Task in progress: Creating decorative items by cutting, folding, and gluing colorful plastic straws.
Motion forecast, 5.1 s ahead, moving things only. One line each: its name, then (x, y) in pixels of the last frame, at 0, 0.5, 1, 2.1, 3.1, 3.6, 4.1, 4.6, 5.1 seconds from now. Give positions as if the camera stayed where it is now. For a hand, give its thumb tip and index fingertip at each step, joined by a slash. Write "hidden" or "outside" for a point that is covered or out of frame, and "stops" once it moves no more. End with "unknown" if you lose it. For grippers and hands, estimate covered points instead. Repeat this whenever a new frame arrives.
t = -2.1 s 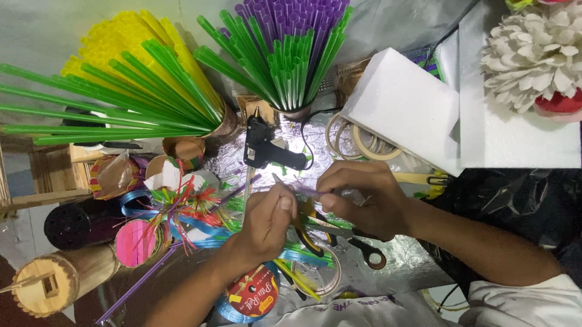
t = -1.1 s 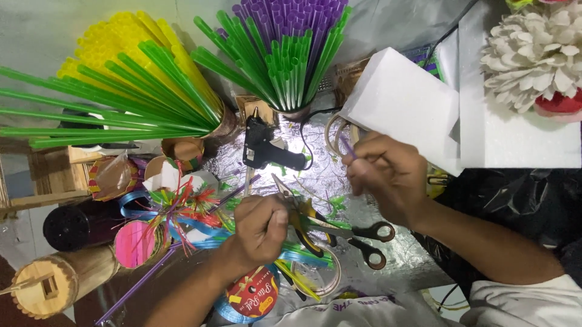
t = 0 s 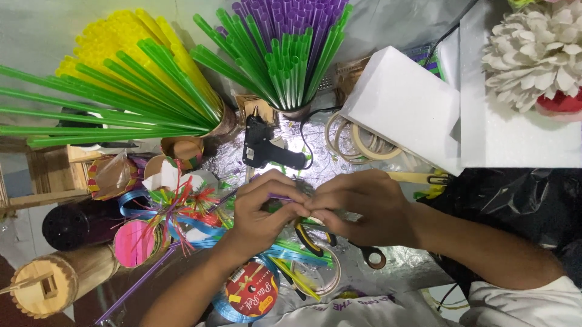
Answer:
short fringed purple straw piece: (284, 198) (285, 197) (282, 199) (288, 204) (290, 198) (298, 202) (316, 189) stops
left hand: (311, 204)/(305, 199) (317, 202)/(309, 196) (319, 208)/(307, 200) (315, 213)/(313, 203) (300, 201)/(310, 193) (315, 210)/(316, 196) (315, 199)/(318, 192) (313, 197)/(313, 191) (307, 194)/(310, 194)
right hand: (314, 208)/(307, 210) (321, 206)/(323, 216) (347, 177)/(348, 181) (337, 180)/(319, 173) (326, 189)/(320, 193) (312, 216)/(307, 182) (322, 187)/(316, 181) (324, 189)/(318, 186) (325, 191)/(314, 186)

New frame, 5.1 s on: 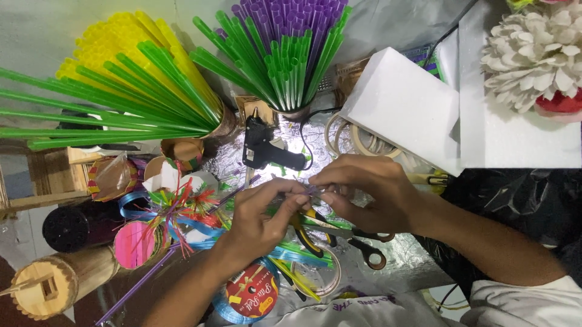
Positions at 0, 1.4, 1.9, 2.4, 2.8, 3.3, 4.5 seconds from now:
short fringed purple straw piece: (312, 190) (298, 177) (297, 187) (313, 210) (325, 199) (327, 197) hidden
left hand: (306, 195)/(309, 195) (293, 190)/(303, 189) (288, 192)/(305, 202) (304, 205)/(317, 201) (313, 212)/(316, 208) (318, 208)/(328, 197) (287, 185)/(295, 182)
right hand: (324, 192)/(313, 187) outside unknown

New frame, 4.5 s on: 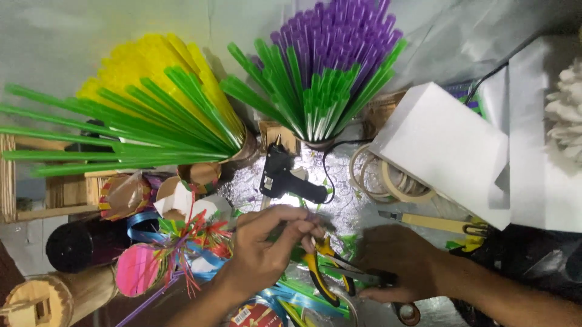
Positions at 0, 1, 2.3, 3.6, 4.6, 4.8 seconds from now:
short fringed purple straw piece: hidden (347, 234) (350, 225) (389, 200) (374, 201) (385, 188)
green straw flower: (347, 243) hidden hidden (345, 233) (341, 229) (331, 215)
left hand: (307, 222)/(316, 218) (338, 241)/(335, 231) (275, 279)/(321, 255) (338, 236)/(343, 224) (341, 236)/(341, 235) (329, 225)/(328, 224)
right hand: (356, 295)/(364, 273) (343, 248)/(338, 224) (349, 237)/(334, 224) (381, 255)/(372, 226) (362, 231)/(356, 226) (369, 220)/(362, 207)

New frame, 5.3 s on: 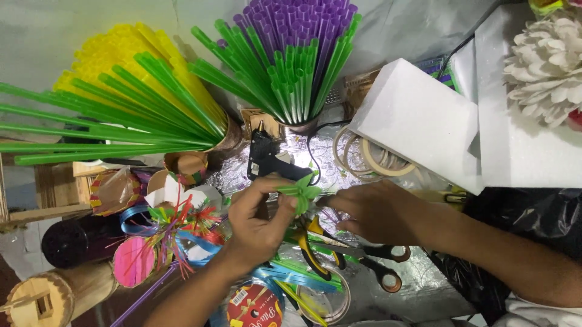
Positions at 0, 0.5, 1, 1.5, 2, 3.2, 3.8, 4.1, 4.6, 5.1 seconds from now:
short fringed purple straw piece: (353, 177) (342, 194) (330, 212) stops
green straw flower: (302, 192) (321, 199) (309, 181) (310, 183) (323, 189) (325, 194) (318, 193) stops
black and orange scissors: (362, 254) (362, 254) (359, 244) (371, 216) (358, 209) (372, 193) (354, 187) (366, 187) (366, 188) (340, 198)
left hand: (300, 195)/(301, 191) (314, 200)/(316, 195) (303, 198)/(307, 194) (309, 203)/(306, 202) (321, 207)/(312, 205) (327, 215)/(321, 221) (319, 210)/(317, 212) (317, 208)/(315, 208) (324, 211)/(319, 215) (319, 211)/(317, 213)
right hand: (339, 225)/(332, 210) (344, 222)/(340, 210) (357, 247)/(349, 240) (354, 235)/(342, 189) (361, 227)/(340, 190) (363, 198)/(334, 201) (342, 191)/(323, 185) (359, 192)/(335, 178) (357, 200)/(330, 195) (349, 214)/(329, 182)

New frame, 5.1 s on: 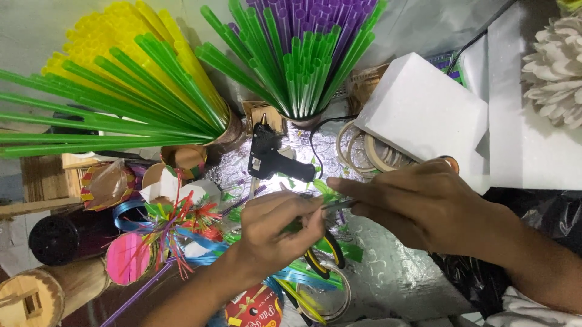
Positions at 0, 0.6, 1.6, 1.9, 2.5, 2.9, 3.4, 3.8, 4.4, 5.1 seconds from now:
green straw flower: (325, 191) (321, 192) (320, 193) (318, 194) (316, 200) (317, 206) (241, 212) (195, 240) (225, 259) (312, 183)
black and orange scissors: (364, 201) (386, 192) (386, 191) (372, 194) (372, 203) (398, 201) (354, 237) stops
black hot glue gun: (272, 160) (272, 160) (272, 160) (272, 160) (272, 160) (272, 160) (272, 160) (272, 160) (341, 198) (403, 211)
left hand: (324, 209)/(322, 212) (324, 210)/(320, 219) (320, 208)/(316, 206) (327, 208)/(321, 207) (308, 198)/(308, 196) (311, 201)/(303, 201) (251, 249)/(269, 211) (230, 230)/(219, 228) (259, 256)/(254, 268) (293, 187)/(311, 183)
right hand: (356, 213)/(338, 180) (368, 188)/(329, 187) (357, 196)/(337, 198) (346, 195)/(332, 195) (378, 208)/(375, 199) (355, 239)/(356, 233) (325, 210)/(318, 192) (281, 179)/(282, 139) (330, 222)/(334, 192) (374, 216)/(369, 207)

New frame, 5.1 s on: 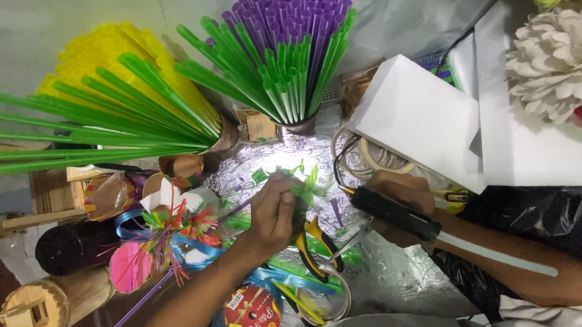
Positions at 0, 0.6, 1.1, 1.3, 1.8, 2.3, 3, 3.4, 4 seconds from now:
green straw flower: (307, 187) (291, 176) (290, 178) (287, 175) (299, 180) (302, 184) stops
black hot glue gun: (393, 213) (382, 196) (382, 207) (361, 204) (350, 186) stops
left hand: (288, 192)/(306, 187) (286, 187)/(293, 183) (287, 186)/(293, 185) (286, 184)/(292, 180) (294, 195)/(299, 190) (294, 197)/(300, 194) (296, 198)/(302, 197) stops
right hand: (368, 218)/(364, 210) (363, 211)/(358, 198) (362, 220)/(349, 196) (354, 230)/(346, 201) (348, 218)/(361, 199) (350, 224)/(373, 202) (350, 225)/(376, 201) (349, 225)/(371, 201) (349, 224)/(376, 200)

